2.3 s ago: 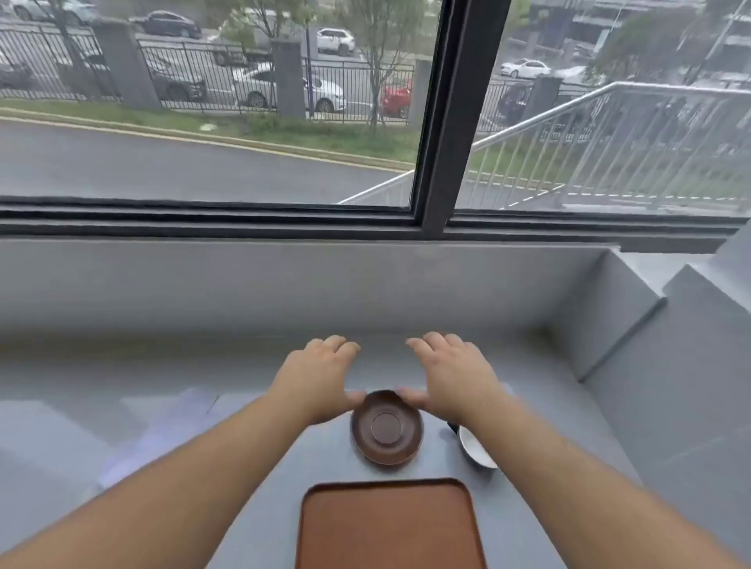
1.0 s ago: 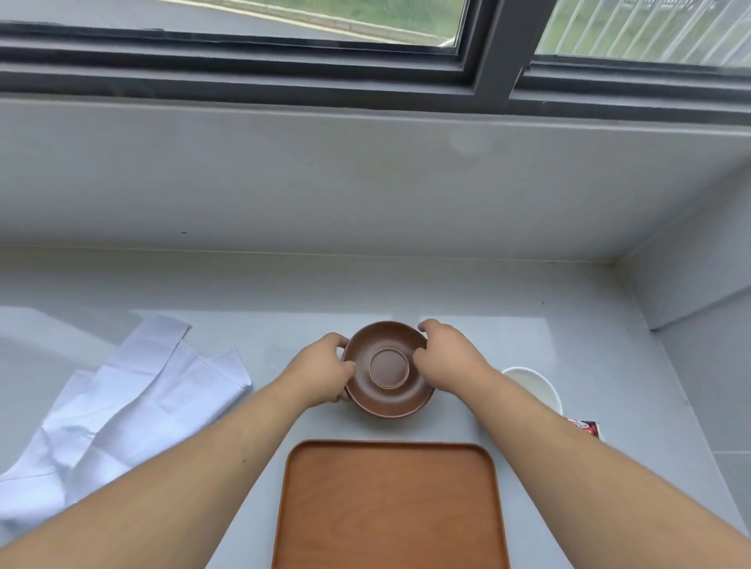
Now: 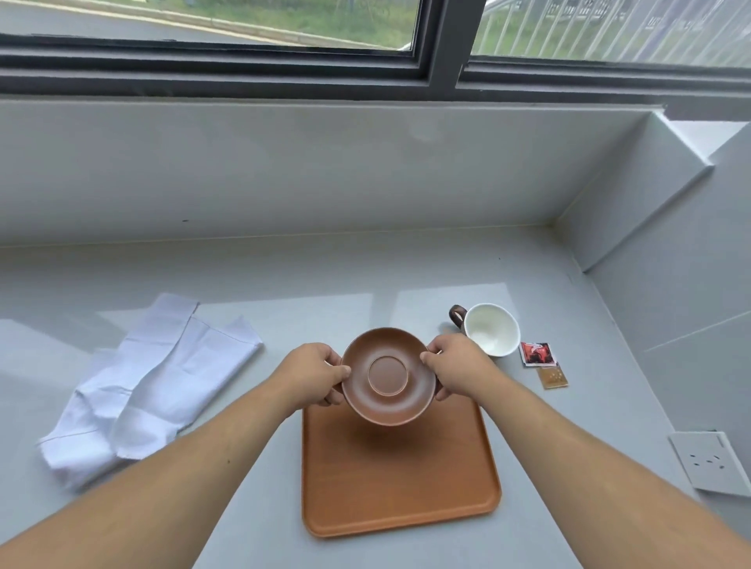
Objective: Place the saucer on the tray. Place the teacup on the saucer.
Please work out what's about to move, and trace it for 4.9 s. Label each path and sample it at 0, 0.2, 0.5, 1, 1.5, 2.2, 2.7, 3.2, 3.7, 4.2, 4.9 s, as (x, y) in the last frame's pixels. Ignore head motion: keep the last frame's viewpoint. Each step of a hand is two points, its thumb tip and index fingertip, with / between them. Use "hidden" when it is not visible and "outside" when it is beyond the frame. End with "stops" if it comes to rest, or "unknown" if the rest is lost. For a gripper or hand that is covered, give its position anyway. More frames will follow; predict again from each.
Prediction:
brown saucer: (388, 377) (389, 397) (391, 421) (390, 436) stops
left hand: (342, 369)/(339, 374) (342, 390)/(340, 397) (344, 415)/(339, 419) (345, 430)/(337, 435) (349, 434)/(343, 439) (351, 433)/(345, 438) (352, 433)/(344, 436) (370, 403)/(363, 390) (426, 361)/(420, 333) (457, 328)/(451, 291) (452, 311)/(451, 306)
right hand: (426, 354)/(429, 364) (428, 373)/(433, 385) (430, 398)/(441, 407) (426, 410)/(438, 419) (428, 411)/(440, 420) (428, 411)/(440, 421) (429, 411)/(438, 421) (445, 396)/(455, 405) (497, 376)/(501, 371) (530, 344)/(522, 323) (515, 327)/(504, 318)

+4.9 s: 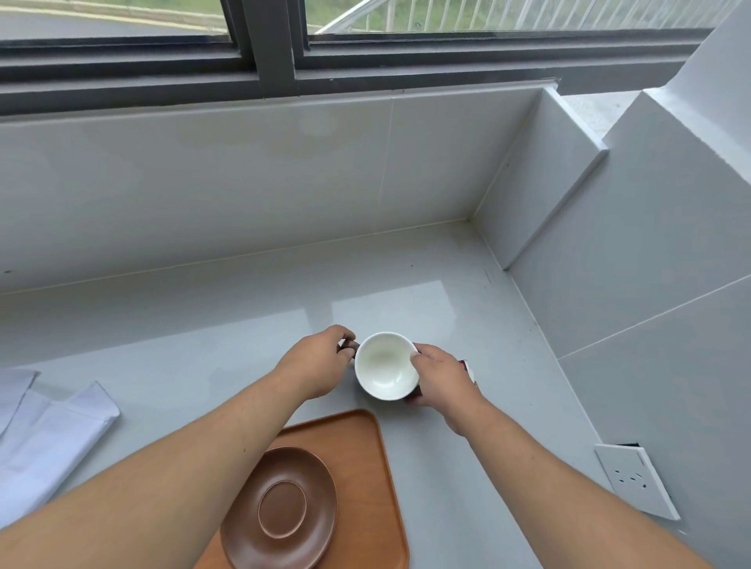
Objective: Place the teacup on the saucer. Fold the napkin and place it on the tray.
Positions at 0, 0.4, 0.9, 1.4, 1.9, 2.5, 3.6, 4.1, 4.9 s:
brown teacup with white interior: (386, 366) (356, 377) (284, 457) (274, 514) (272, 521) (274, 518) (270, 525) (261, 505) (261, 505)
white cloth napkin: (41, 442) (41, 442) (41, 442) (41, 442) (41, 442) (41, 442) (41, 442) (41, 442) (107, 436)
left hand: (348, 345)/(351, 336) (313, 362)/(312, 369) (233, 465)/(228, 474) (219, 528)/(212, 540) (220, 538)/(212, 549) (222, 535)/(215, 545) (210, 524)/(200, 519) (154, 480)/(138, 436) outside
right hand: (417, 356)/(401, 350) (390, 375)/(380, 363) (318, 443)/(304, 436) (306, 496)/(294, 490) (303, 500)/(290, 488) (307, 496)/(292, 486) (288, 487)/(287, 482) (191, 445)/(197, 420) outside

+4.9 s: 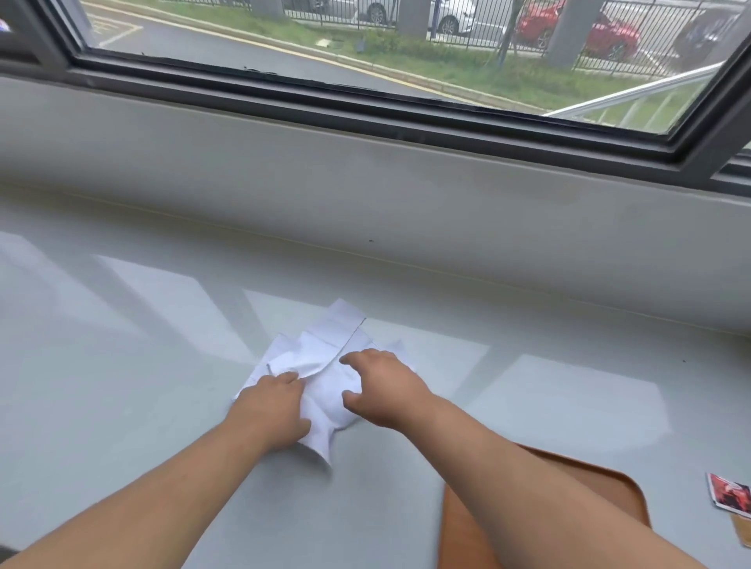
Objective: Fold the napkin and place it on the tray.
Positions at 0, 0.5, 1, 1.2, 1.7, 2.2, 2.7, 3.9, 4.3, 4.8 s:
white cloth napkin: (322, 378) (316, 385) (314, 375) (323, 342) (361, 266) (354, 202) (330, 378) (302, 410) (310, 391) (321, 373)
left hand: (305, 416)/(302, 386) (298, 397)/(303, 367) (297, 309)/(290, 308) (275, 275)/(280, 282) (213, 182)/(228, 197) (191, 114)/(202, 134) (186, 418)/(184, 423) (185, 392)/(174, 405) (207, 352)/(208, 363) (236, 313)/(237, 322)
right hand: (347, 390)/(344, 355) (314, 360)/(310, 356) (311, 299)/(321, 307) (361, 276)/(360, 277) (470, 169)/(456, 171) (529, 146)/(506, 140) (453, 444)/(430, 434) (425, 431)/(422, 440) (420, 366)/(419, 374) (420, 327)/(429, 338)

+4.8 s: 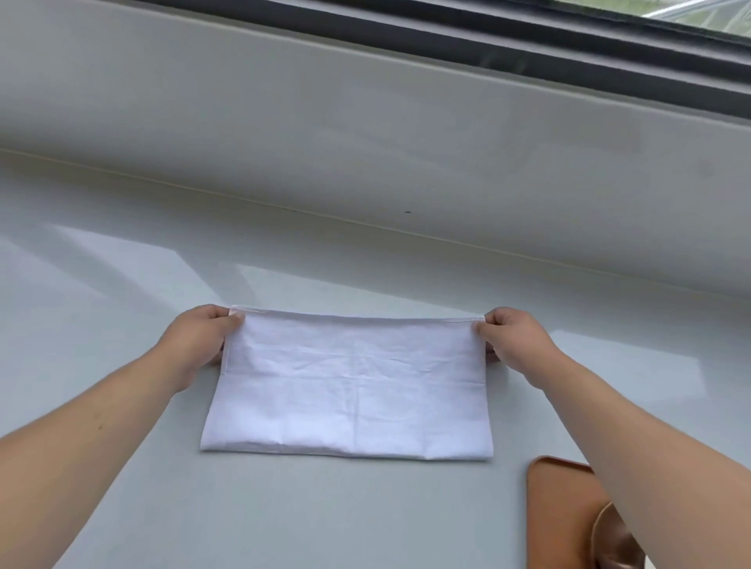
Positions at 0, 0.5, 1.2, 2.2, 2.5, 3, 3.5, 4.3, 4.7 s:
white cloth napkin: (354, 382) (357, 379) (355, 383) (356, 365) (359, 348) (362, 339) (364, 339) (346, 398) (342, 399)
left hand: (241, 315)/(243, 327) (251, 307)/(239, 320) (260, 409)/(247, 386) (231, 347)/(211, 369) (242, 312)/(235, 327) (250, 300)/(241, 311) (252, 321)/(255, 318) (212, 416)/(215, 416) (211, 385)/(208, 397)
right hand: (479, 326)/(488, 338) (479, 329)/(491, 334) (463, 398)/(454, 398) (483, 374)/(488, 381) (481, 331)/(488, 341) (476, 311)/(485, 320) (480, 326)/(476, 324) (484, 428)/(480, 431) (481, 407)/(480, 413)

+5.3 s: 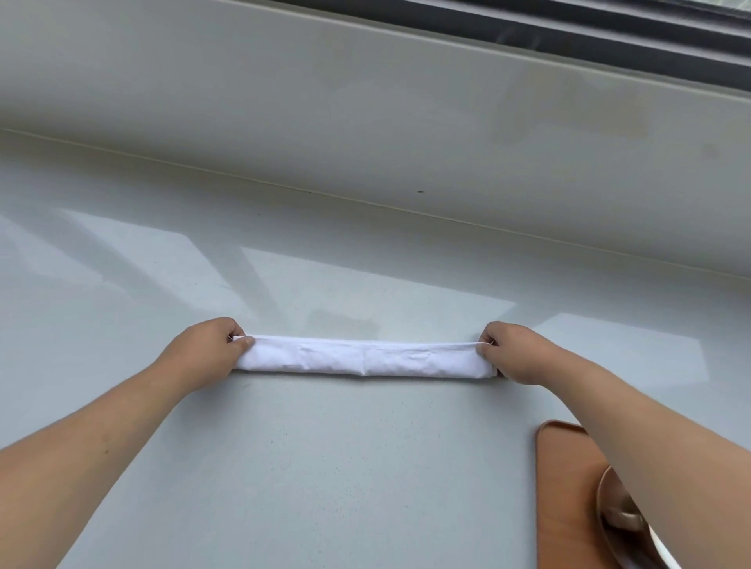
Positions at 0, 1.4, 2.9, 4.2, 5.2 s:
white cloth napkin: (364, 357) (333, 388) (423, 412) (601, 472) (574, 519)
left hand: (243, 336)/(238, 345) (216, 341)/(208, 337) (483, 428)/(479, 404) (603, 492)/(592, 476) (573, 550)/(538, 550)
right hand: (485, 343)/(486, 352) (455, 417)/(457, 413) (477, 414)/(466, 407) (614, 405)/(614, 376) (580, 446)/(583, 426)

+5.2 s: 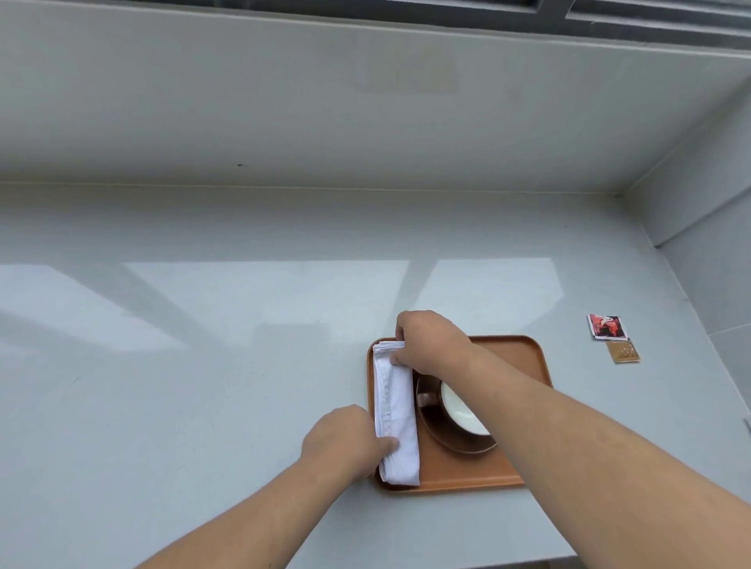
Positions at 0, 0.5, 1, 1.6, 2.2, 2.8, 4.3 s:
left hand: (396, 438)/(365, 447) (406, 456)/(393, 438) (403, 468)/(396, 451) (401, 465)/(396, 449) (405, 465)/(390, 452) (416, 464)/(392, 438) (413, 462)/(390, 440)
right hand: (399, 353)/(404, 336) (394, 352)/(415, 340) (388, 355)/(395, 357) (388, 356)/(390, 365) (390, 344)/(391, 355) stops

